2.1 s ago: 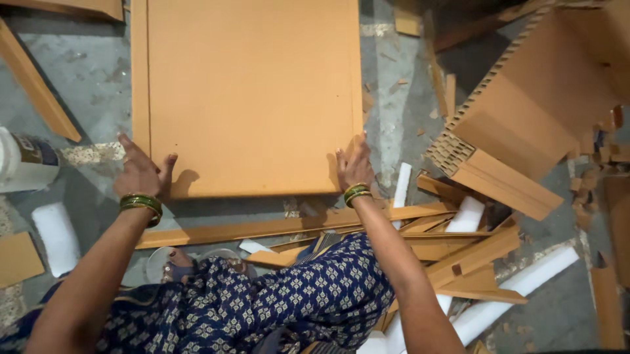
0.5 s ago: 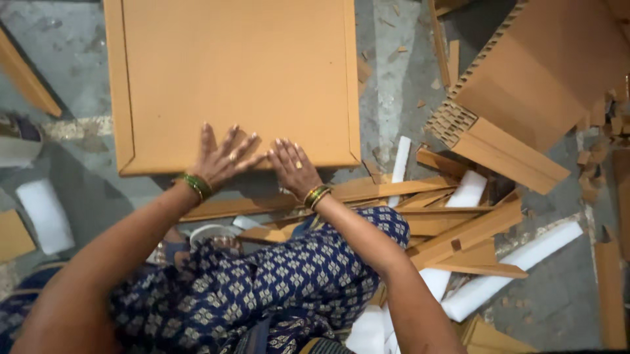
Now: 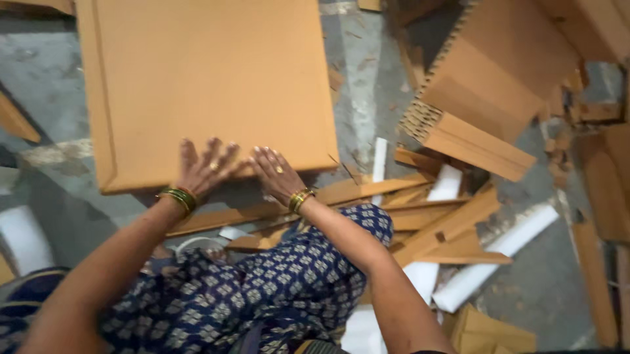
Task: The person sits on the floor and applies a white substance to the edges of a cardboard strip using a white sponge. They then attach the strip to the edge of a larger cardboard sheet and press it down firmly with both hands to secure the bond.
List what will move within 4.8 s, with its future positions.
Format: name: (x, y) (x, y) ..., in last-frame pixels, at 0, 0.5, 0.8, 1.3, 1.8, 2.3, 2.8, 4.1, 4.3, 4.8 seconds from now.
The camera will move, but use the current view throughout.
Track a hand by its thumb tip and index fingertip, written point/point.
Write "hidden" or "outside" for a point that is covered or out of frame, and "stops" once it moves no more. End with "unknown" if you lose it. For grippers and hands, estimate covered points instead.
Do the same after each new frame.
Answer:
left hand: (218, 175)/(245, 155) (292, 159)/(298, 130) (289, 154)/(299, 131) (274, 173)/(272, 129) (280, 164)/(275, 124) (202, 187)/(207, 131) (199, 172)/(212, 133) (72, 167)/(27, 168) (62, 169)/(61, 186) (89, 171)/(88, 174)
right hand: (265, 174)/(255, 155) (319, 157)/(312, 130) (318, 161)/(313, 131) (290, 155)/(283, 133) (289, 156)/(279, 136) (256, 169)/(237, 148) (255, 167)/(236, 148) (186, 178)/(162, 160) (162, 178)/(145, 157) (158, 176)/(146, 155)

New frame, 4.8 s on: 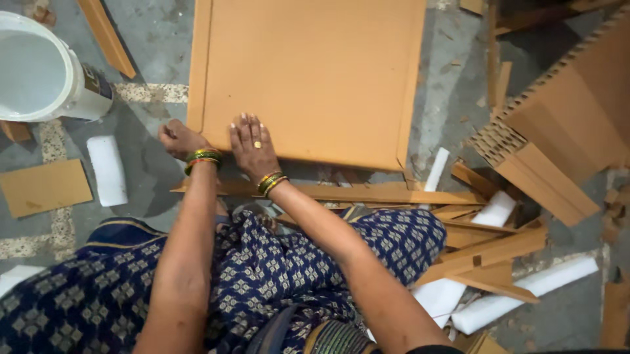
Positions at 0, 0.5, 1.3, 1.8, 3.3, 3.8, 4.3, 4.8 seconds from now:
left hand: (169, 119)/(164, 122) (282, 149)/(266, 105) (326, 158)/(326, 116) (357, 176)/(375, 127) (362, 153)/(374, 135) (354, 155)/(367, 135) (305, 133)/(319, 114) (281, 137)/(296, 112)
right hand: (237, 142)/(233, 121) (319, 150)/(308, 129) (344, 155)/(361, 126) (360, 151)/(381, 125) (375, 167)/(383, 139) (366, 159)/(375, 138) (335, 178)/(340, 145) (326, 152)/(322, 137)

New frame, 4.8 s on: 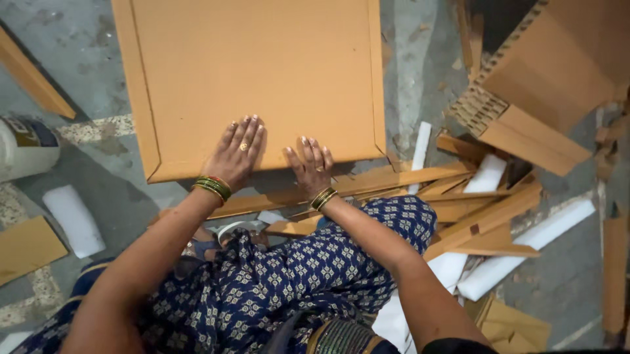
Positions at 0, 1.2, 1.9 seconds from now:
left hand: (246, 156)/(256, 127) (210, 177)/(213, 134) (187, 148)/(142, 108)
right hand: (298, 160)/(290, 148) (249, 169)/(233, 153) (203, 186)/(189, 134)

